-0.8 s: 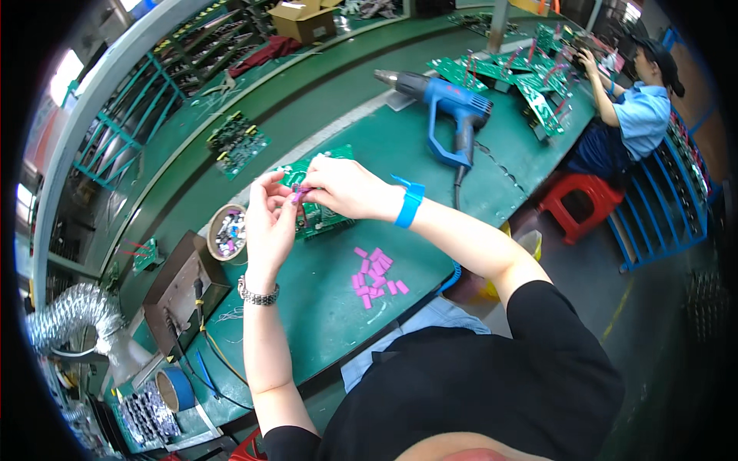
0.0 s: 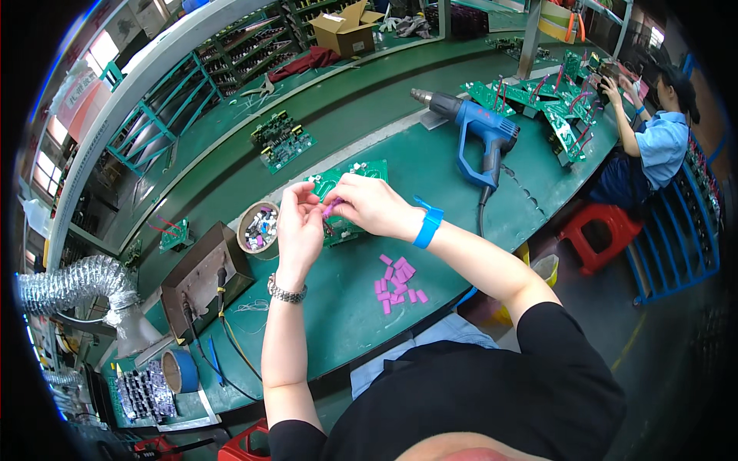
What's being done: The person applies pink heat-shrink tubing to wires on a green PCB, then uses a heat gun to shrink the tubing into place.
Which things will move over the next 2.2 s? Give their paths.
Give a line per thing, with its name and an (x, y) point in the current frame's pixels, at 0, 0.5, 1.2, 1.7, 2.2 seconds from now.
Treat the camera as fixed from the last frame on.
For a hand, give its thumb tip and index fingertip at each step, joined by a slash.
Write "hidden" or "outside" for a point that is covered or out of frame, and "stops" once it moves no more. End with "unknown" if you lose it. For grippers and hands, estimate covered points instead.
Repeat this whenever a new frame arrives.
green circuit board with red wires and pink sleeves: (346, 207) (431, 211) (539, 153) (556, 165) (546, 165)
left hand: (319, 206)/(312, 187) (272, 215)/(267, 200) (287, 212)/(289, 204) (290, 165)/(286, 167) (184, 190)/(175, 209)
right hand: (335, 212)/(332, 200) (439, 142)/(436, 134) (548, 151)/(545, 145) (571, 174)/(570, 145) (585, 182)/(588, 163)

